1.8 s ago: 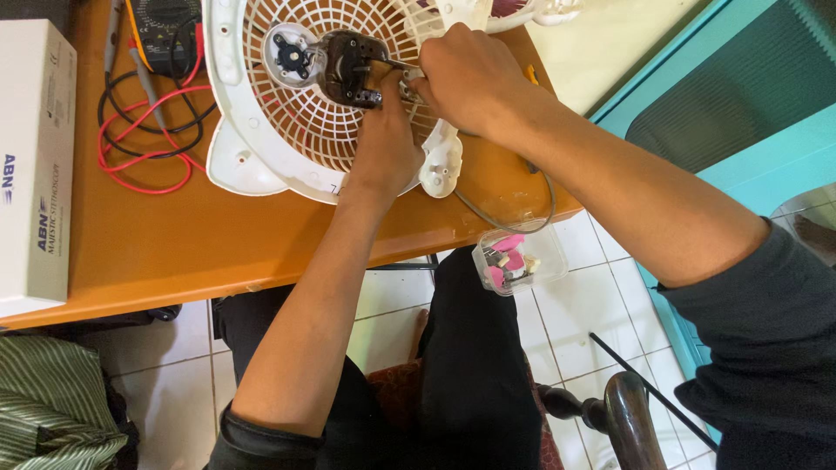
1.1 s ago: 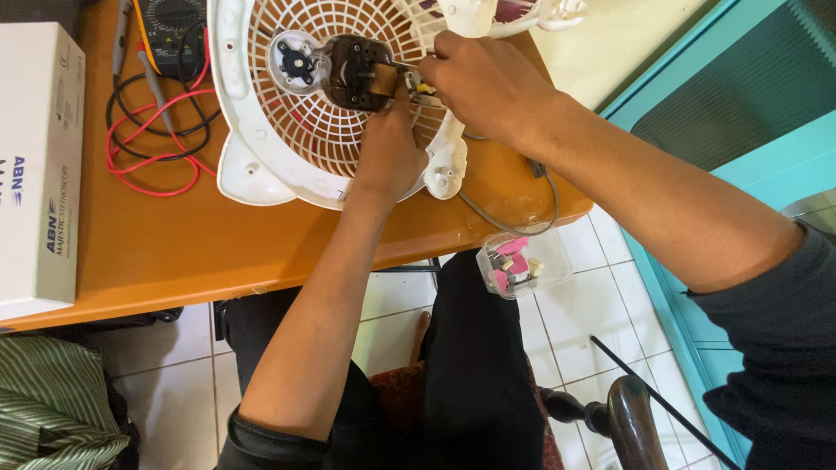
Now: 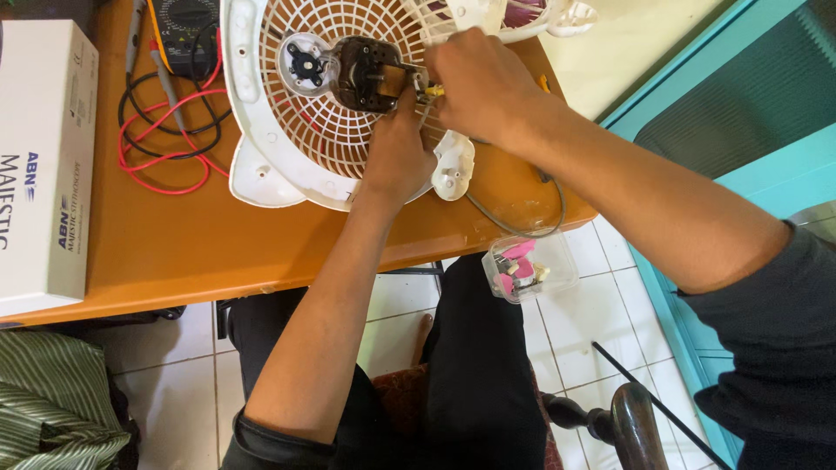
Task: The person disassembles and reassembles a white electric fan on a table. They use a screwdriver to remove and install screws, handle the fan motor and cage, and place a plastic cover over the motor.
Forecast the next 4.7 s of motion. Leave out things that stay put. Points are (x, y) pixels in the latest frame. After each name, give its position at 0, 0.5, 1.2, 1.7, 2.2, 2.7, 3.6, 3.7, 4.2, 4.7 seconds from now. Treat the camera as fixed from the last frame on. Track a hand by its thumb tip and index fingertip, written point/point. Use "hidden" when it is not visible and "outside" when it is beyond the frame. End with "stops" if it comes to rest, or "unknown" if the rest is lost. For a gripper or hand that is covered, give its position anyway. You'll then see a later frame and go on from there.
white fan cage with motor: (359, 76) (360, 77) (362, 70) (370, 75) (382, 52) (373, 53) (379, 47) stops
yellow tester screwdriver: (440, 91) (442, 94) (445, 97) (442, 108) (431, 72) (445, 82) (462, 83) (465, 84) stops
left hand: (419, 144)/(412, 84) (419, 146)/(410, 84) (425, 147)/(415, 86) (427, 136)/(428, 103) (423, 136)/(429, 121) (430, 134)/(409, 125) (428, 136)/(436, 102) (432, 135)/(438, 101) stops
right hand: (454, 101)/(450, 84) (433, 97)/(450, 85) (454, 105)/(453, 88) (459, 125)/(469, 96) (428, 97)/(427, 58) (433, 55)/(412, 19) (415, 93)/(431, 76) (416, 92)/(440, 76) (420, 98)/(438, 85) (427, 95)/(441, 85)

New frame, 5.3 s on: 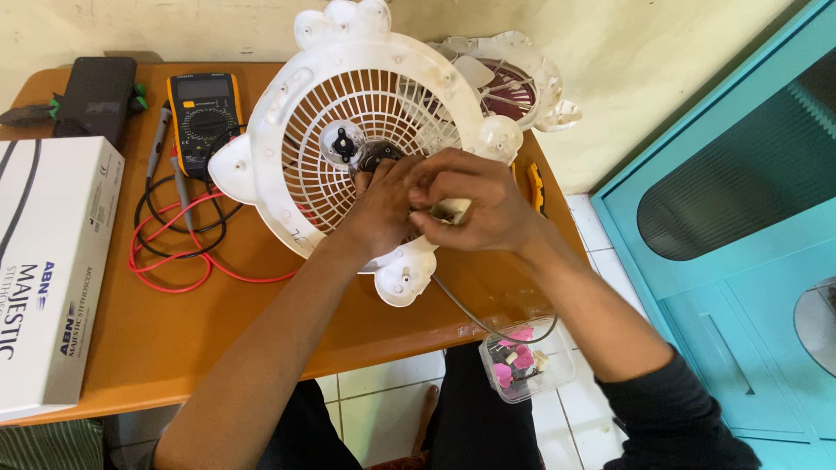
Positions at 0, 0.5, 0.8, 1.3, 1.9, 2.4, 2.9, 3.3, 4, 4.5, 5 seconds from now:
white fan cage with motor: (367, 146) (370, 146) (365, 146) (363, 143) (360, 139) (360, 144) (360, 144) (355, 145) (357, 143) (345, 139) (360, 140)
yellow tester screwdriver: (441, 211) (435, 202) (431, 196) (430, 196) (429, 196) (428, 193) (427, 191) hidden hidden (438, 184) hidden
left hand: (420, 230)/(432, 181) (430, 224)/(441, 179) (431, 218)/(434, 165) (429, 218)/(436, 187) (431, 219)/(431, 170) (425, 215)/(427, 175) (418, 212)/(424, 174) (428, 212)/(419, 170) (430, 209)/(427, 160) (427, 205)/(407, 153) (425, 210)/(418, 184)
right hand: (422, 217)/(433, 206) (415, 212)/(430, 200) (434, 207)/(444, 204) (416, 207)/(450, 199) (435, 208)/(449, 204) (437, 200)/(450, 198) (429, 206)/(442, 199) (417, 203)/(446, 195) (415, 207)/(436, 194) (418, 198)/(450, 188) (492, 87)/(486, 61)

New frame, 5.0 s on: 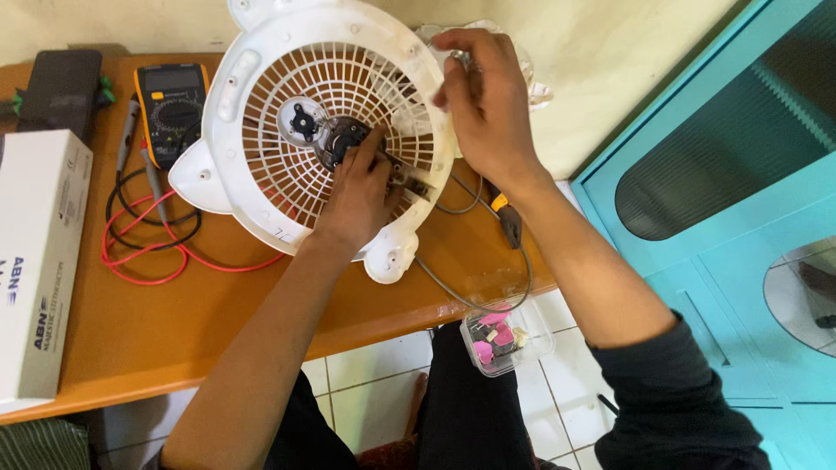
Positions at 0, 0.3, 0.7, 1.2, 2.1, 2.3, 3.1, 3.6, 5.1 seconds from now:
white fan cage with motor: (328, 128) (329, 128) (323, 130) (322, 129) (315, 142) (322, 145) stops
yellow tester screwdriver: hidden hidden hidden hidden (458, 183) (462, 187) (377, 268) (325, 250) (325, 250)
gray power cord with plug: (500, 309) (500, 309) (500, 309) (500, 309) (500, 309) (500, 309) (500, 309) (500, 309) (554, 285)
left hand: (396, 194)/(388, 169) (395, 194)/(388, 169) (393, 184)/(381, 170) (391, 195)/(383, 171) (378, 134)/(376, 120) (382, 167)/(381, 152) (351, 290)/(346, 274) (326, 274)/(316, 251) (270, 195)/(295, 183)
right hand: (446, 65)/(439, 39) (433, 108)/(447, 72) (442, 112)/(446, 84) (442, 117)/(446, 88) (503, 116)/(472, 139) (517, 157)/(491, 172) (397, 276)/(396, 253) (404, 259)/(411, 231) (453, 270)/(453, 254)

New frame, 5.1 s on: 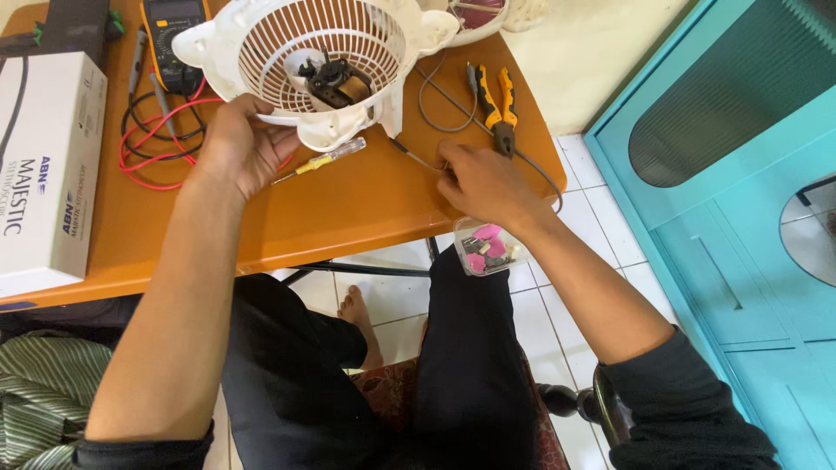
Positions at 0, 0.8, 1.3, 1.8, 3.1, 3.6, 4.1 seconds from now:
white fan cage with motor: (313, 55) (267, 23) (244, 1) outside outside outside (277, 1)
gray power cord with plug: (542, 183) (491, 228) (453, 210) (446, 215) hidden (413, 90) (401, 124)
left hand: (264, 101)/(289, 92) (196, 112)/(231, 88) (206, 120)/(219, 87) (218, 96)/(227, 63) (226, 106)/(225, 64) (217, 99)/(209, 59) (225, 106)/(226, 72)
right hand: (444, 177)/(445, 162) (472, 134)/(484, 128) (412, 88)/(417, 62) (404, 127)/(404, 121) unknown

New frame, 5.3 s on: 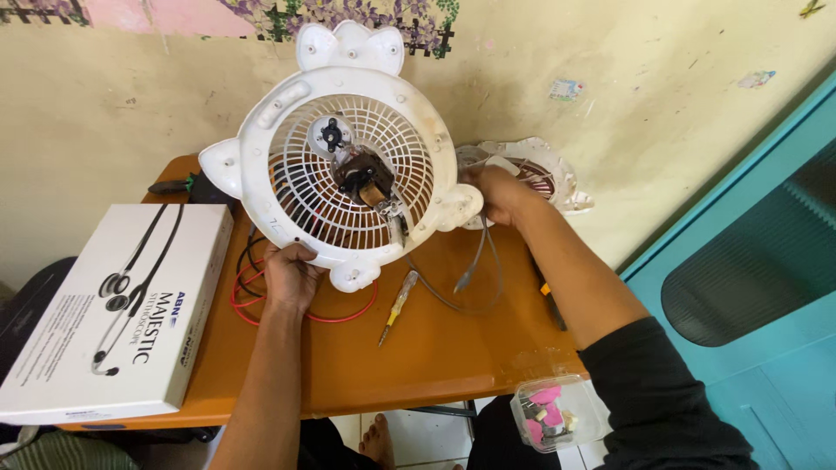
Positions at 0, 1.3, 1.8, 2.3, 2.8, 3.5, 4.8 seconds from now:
white fan cage with motor: (347, 167) (364, 174) (386, 185) (400, 197) (407, 193) (411, 195) (409, 208)
yellow tester screwdriver: (398, 304) (398, 304) (398, 304) (398, 304) (398, 304) (396, 301) (446, 247)
gray power cord with plug: (481, 300) (443, 277) (478, 271) (519, 326) stops
left hand: (307, 252)/(310, 223) (314, 251)/(318, 224) (322, 241)/(324, 212) (338, 243)/(322, 214) (363, 264)/(325, 214) stops
right hand: (465, 169)/(454, 171) (461, 292)/(454, 272) (476, 268)/(477, 259) (475, 282)/(474, 242) (458, 272)/(494, 229) (409, 306)/(410, 294) (418, 246)/(433, 236)

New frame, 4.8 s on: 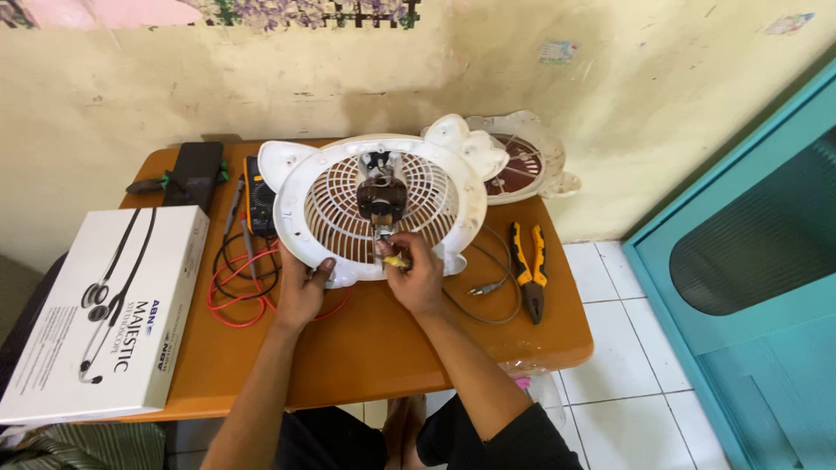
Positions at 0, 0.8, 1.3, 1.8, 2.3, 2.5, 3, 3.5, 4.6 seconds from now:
yellow tester screwdriver: (395, 261) (382, 217) (394, 215) (397, 215) (392, 213) (396, 212) (400, 213) (401, 219) (378, 215)
left hand: (331, 263)/(299, 222) (329, 263)/(298, 221) (330, 264)/(299, 222) (331, 269)/(311, 256) (352, 209)/(342, 176) (354, 209)/(344, 176) (355, 209)/(347, 179) (359, 208)/(347, 187) (359, 206)/(343, 191)
right hand: (383, 248)/(397, 238) (372, 220)/(407, 187) (374, 215)/(402, 191) (376, 216)/(401, 192) (384, 223)/(402, 189) (385, 219)/(400, 193) (384, 216)/(398, 194) (382, 215)/(399, 200) (367, 216)/(395, 199)

